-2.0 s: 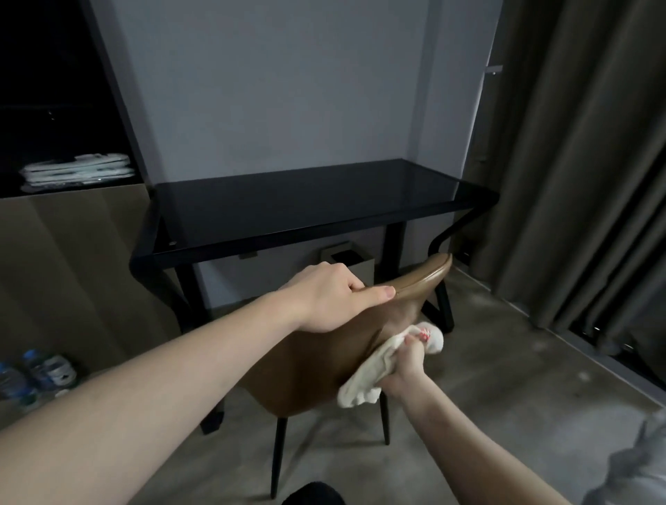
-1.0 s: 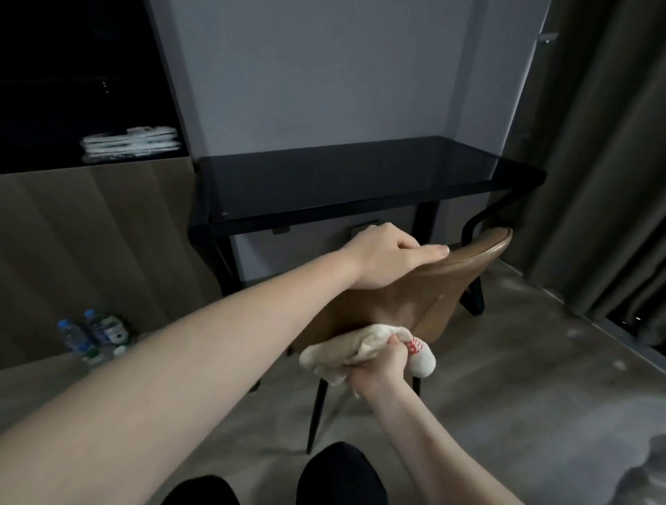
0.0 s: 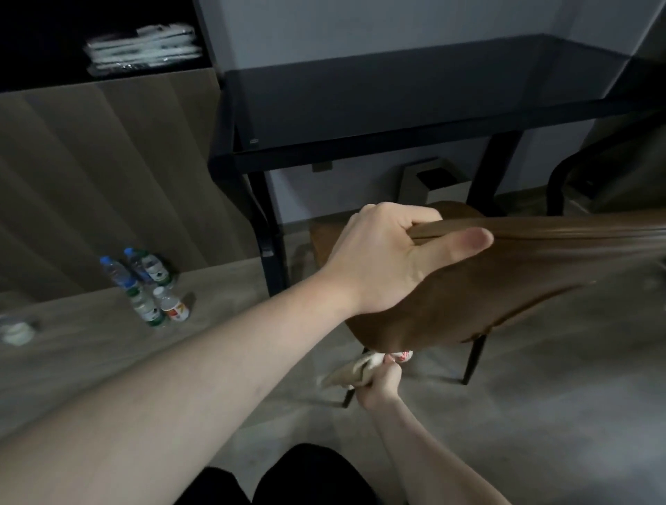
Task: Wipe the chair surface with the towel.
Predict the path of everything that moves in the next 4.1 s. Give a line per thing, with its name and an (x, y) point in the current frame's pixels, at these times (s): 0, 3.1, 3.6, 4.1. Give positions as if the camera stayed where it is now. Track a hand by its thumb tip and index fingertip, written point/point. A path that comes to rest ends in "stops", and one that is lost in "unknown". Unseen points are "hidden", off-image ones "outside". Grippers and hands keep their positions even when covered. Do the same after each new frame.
white towel with red lettering: (364, 369) hidden hidden (609, 246)
brown leather chair: (458, 286) (546, 327) (584, 305) (509, 303)
left hand: (489, 232)/(417, 265) outside/(625, 236) outside/(646, 243) (580, 234)/(548, 231)

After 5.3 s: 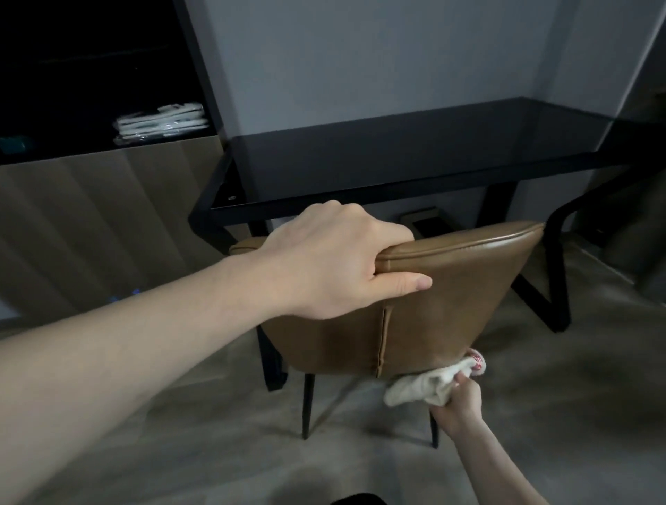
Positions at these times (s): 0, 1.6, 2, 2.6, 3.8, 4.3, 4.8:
white towel with red lettering: (435, 382) hidden hidden (294, 398) hidden hidden (536, 273)
brown leather chair: (385, 318) (332, 317) (321, 326) (316, 305) (358, 318) (374, 301) (383, 308)
left hand: (437, 270)/(388, 269) (290, 216)/(227, 250) (295, 216)/(230, 258) (323, 214)/(263, 237) (378, 205)/(321, 245) (381, 204)/(334, 242) (381, 205)/(334, 243)

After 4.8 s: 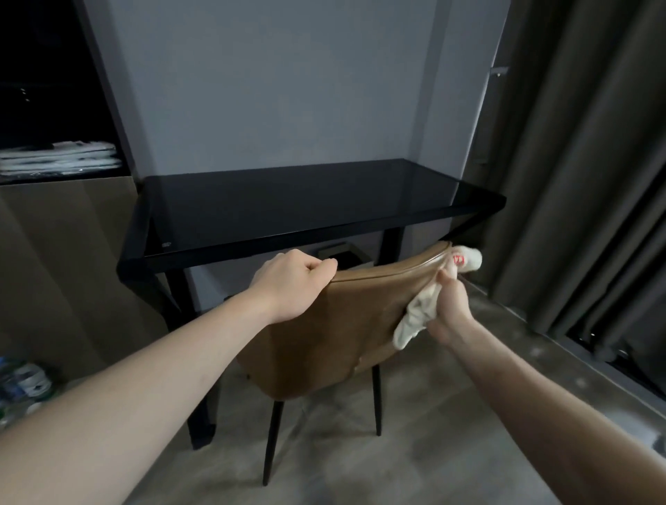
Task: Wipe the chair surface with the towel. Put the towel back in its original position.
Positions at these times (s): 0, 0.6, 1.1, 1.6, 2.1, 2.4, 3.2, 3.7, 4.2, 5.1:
white towel with red lettering: (432, 295) (379, 265) (423, 228) (412, 218) (365, 140) outside outside outside outside outside
brown leather chair: (338, 333) (318, 336) (318, 262) (324, 197) (324, 197) (324, 197) hidden hidden hidden hidden
left hand: (333, 255)/(302, 286) (249, 277)/(273, 301) (250, 277)/(273, 296) (375, 199)/(338, 251) (351, 101)/(331, 91) outside outside outside outside outside
right hand: (441, 265)/(418, 278) (345, 272)/(339, 254) (422, 228)/(415, 222) (394, 180)/(396, 198) (384, 122)/(391, 145) (160, 12)/(163, 74) outside outside outside outside

